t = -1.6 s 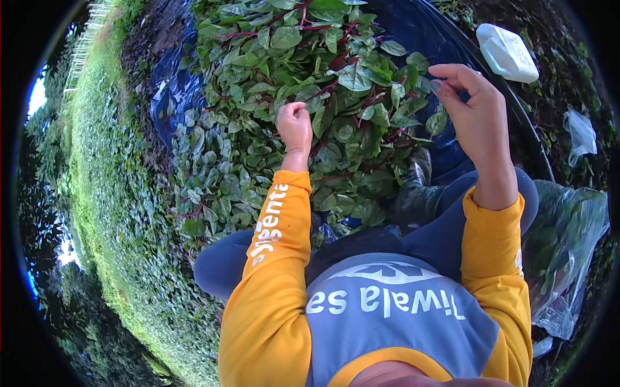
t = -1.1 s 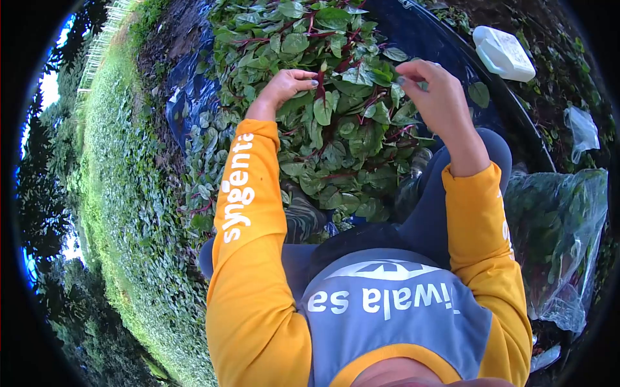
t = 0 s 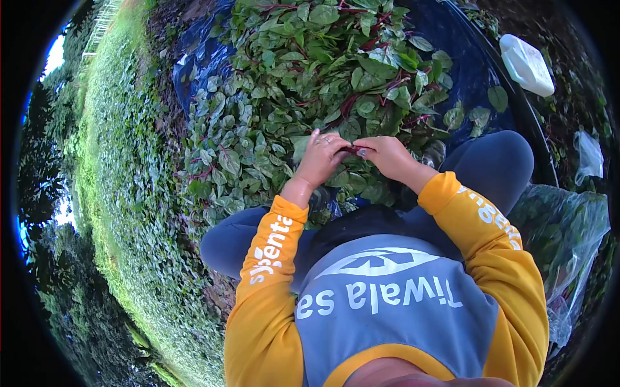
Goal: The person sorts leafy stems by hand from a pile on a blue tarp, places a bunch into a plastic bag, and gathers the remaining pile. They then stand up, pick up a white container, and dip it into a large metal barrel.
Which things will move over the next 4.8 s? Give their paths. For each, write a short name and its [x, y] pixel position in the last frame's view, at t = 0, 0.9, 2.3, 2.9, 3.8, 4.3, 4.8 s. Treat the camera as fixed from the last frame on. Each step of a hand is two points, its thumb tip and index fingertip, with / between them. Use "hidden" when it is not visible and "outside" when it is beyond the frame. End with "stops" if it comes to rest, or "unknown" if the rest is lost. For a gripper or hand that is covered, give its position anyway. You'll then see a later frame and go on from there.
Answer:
bunch of leafy red stems: [347, 151] [378, 155] [372, 148] [370, 145] [385, 147] [382, 142] [383, 140]
left hand: [346, 154]/[347, 137] [352, 103]/[353, 93] [348, 90]/[345, 83] [358, 94]/[351, 93] [380, 76]/[384, 70] [376, 72]/[376, 69] [380, 116]/[386, 114]
right hand: [361, 153]/[356, 144] [391, 154]/[390, 152] [382, 142]/[379, 140] [379, 139]/[377, 135] [394, 143]/[391, 139] [395, 140]/[393, 135] [397, 134]/[396, 127]

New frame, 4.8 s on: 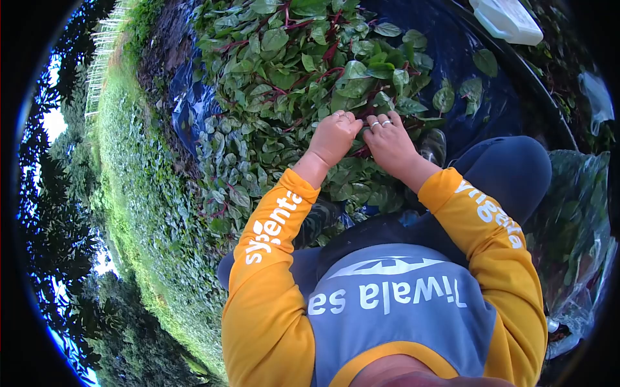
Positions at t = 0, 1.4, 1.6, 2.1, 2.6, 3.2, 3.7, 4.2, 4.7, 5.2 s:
bunch of leafy red stems: [361, 152] [347, 176] [345, 178] [346, 185] [343, 195] [356, 192] [366, 184] [351, 180] [350, 182] [339, 194]
left hand: [353, 128]/[358, 124] [302, 160]/[309, 174] [323, 157]/[329, 169] [330, 159]/[325, 162] [338, 145]/[351, 163] [304, 131]/[303, 127] [332, 118]/[336, 110] [335, 155]/[345, 158] [338, 161]/[340, 161] [354, 151]/[358, 162]
right hand: [373, 142]/[372, 134] [359, 167]/[355, 161] [357, 168]/[353, 161] [357, 173]/[352, 169] [348, 186]/[345, 183] [363, 185]/[360, 183] [375, 174]/[375, 172] [358, 165]/[352, 159] [360, 168]/[356, 164] [355, 194]/[353, 190]

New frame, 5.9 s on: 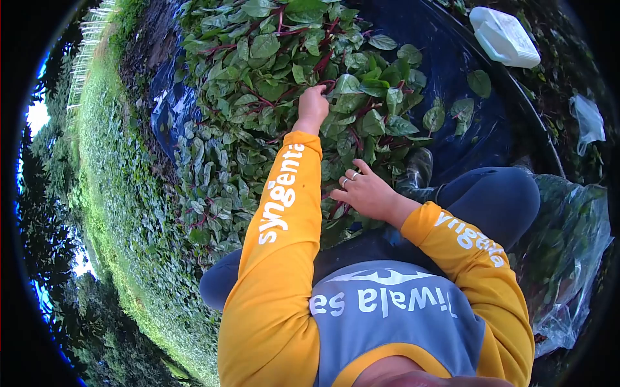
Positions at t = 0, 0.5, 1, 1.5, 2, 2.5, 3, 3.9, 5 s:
bunch of leafy red stems: [341, 205] [340, 203] [344, 206] [351, 207] [358, 212] [360, 198] [370, 183] [373, 195] [353, 204]
left hand: [322, 94]/[325, 87] [330, 118]/[324, 102] [316, 113]/[320, 99] [326, 122]/[326, 117] [386, 154]/[379, 139] [363, 103]/[360, 99] [367, 129]/[360, 120] [342, 144]/[347, 141] [330, 139]/[336, 135]
right hand: [350, 196]/[344, 194] [354, 194]/[351, 192] [356, 197]/[354, 193] [361, 198]/[359, 195] [367, 202]/[366, 198] [376, 189]/[374, 185] [387, 170]/[386, 165] [391, 182]/[391, 175] [369, 193]/[349, 182]

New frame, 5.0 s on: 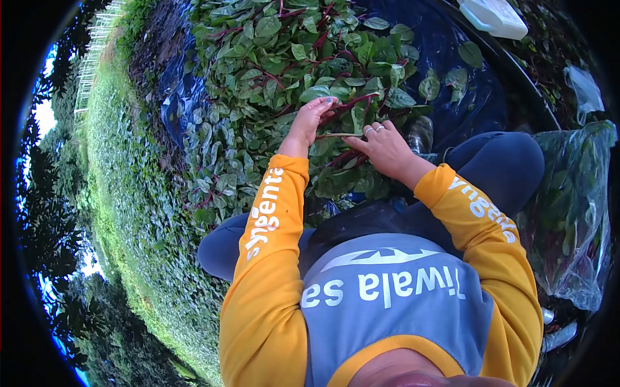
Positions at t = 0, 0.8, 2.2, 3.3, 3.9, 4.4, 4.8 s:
bunch of leafy red stems: [352, 157] [356, 147] [360, 145] [343, 157] [337, 178] [332, 178] [333, 181]
left hand: [328, 100]/[334, 97] [350, 122]/[338, 105] [361, 152]/[353, 134] [343, 147]/[339, 135] [339, 133]/[339, 128] [350, 146]/[358, 138] [325, 132]/[322, 133]
right hand: [367, 145]/[346, 135] [369, 137]/[366, 130] [372, 148]/[358, 128] [354, 150]/[353, 148] [350, 169]/[349, 168] stops

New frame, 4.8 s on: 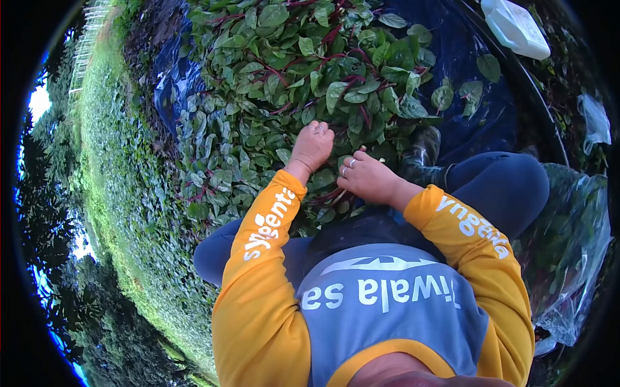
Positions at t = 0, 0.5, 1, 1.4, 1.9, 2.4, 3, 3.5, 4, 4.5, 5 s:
bunch of leafy red stems: [336, 195] [345, 180] [350, 171] [346, 180] [343, 175] [347, 172] [334, 188] [333, 200] [344, 177] [345, 179] [344, 163]
left hand: [329, 138]/[326, 138] [351, 81]/[348, 76] [354, 127]/[345, 130] [291, 130]/[297, 132] [339, 132]/[340, 122] [341, 160]/[345, 150] [335, 158]/[334, 165] [272, 129]/[261, 122] [354, 110]/[357, 99] [354, 118]/[359, 108] [348, 141]/[352, 133]
right hand: [351, 185]/[351, 183] [354, 171]/[353, 171] [366, 169]/[364, 163] [364, 171]/[362, 167] [359, 164]/[359, 159] [358, 163]/[357, 158] [349, 178]/[347, 174] [347, 189]/[343, 186] [362, 169]/[361, 166] [360, 170]/[359, 166] [362, 157]/[360, 148]

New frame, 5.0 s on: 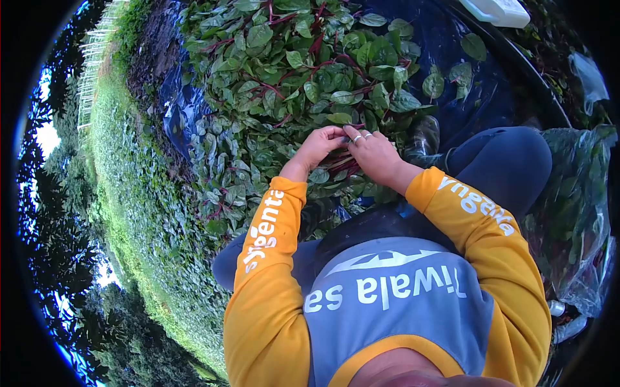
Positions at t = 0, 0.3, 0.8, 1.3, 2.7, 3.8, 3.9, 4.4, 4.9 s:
bunch of leafy red stems: [344, 163] [342, 178] [347, 183] [354, 147] [335, 146] [338, 155] [339, 153] [342, 157] [349, 166]
left hand: [345, 141]/[349, 133] [344, 141]/[354, 144] [282, 126]/[250, 147] [341, 59]/[345, 51] [279, 118]/[271, 118] [272, 140]/[272, 141] [269, 158]/[245, 148] [339, 138]/[337, 136] [329, 78]/[331, 78]
right hand: [360, 154]/[357, 146] [356, 172]/[354, 167] [364, 171]/[363, 169] [368, 136]/[368, 133] [351, 130]/[347, 124] [357, 141]/[352, 136] [357, 138]/[352, 134] [348, 140]/[344, 132] [360, 153]/[356, 150]

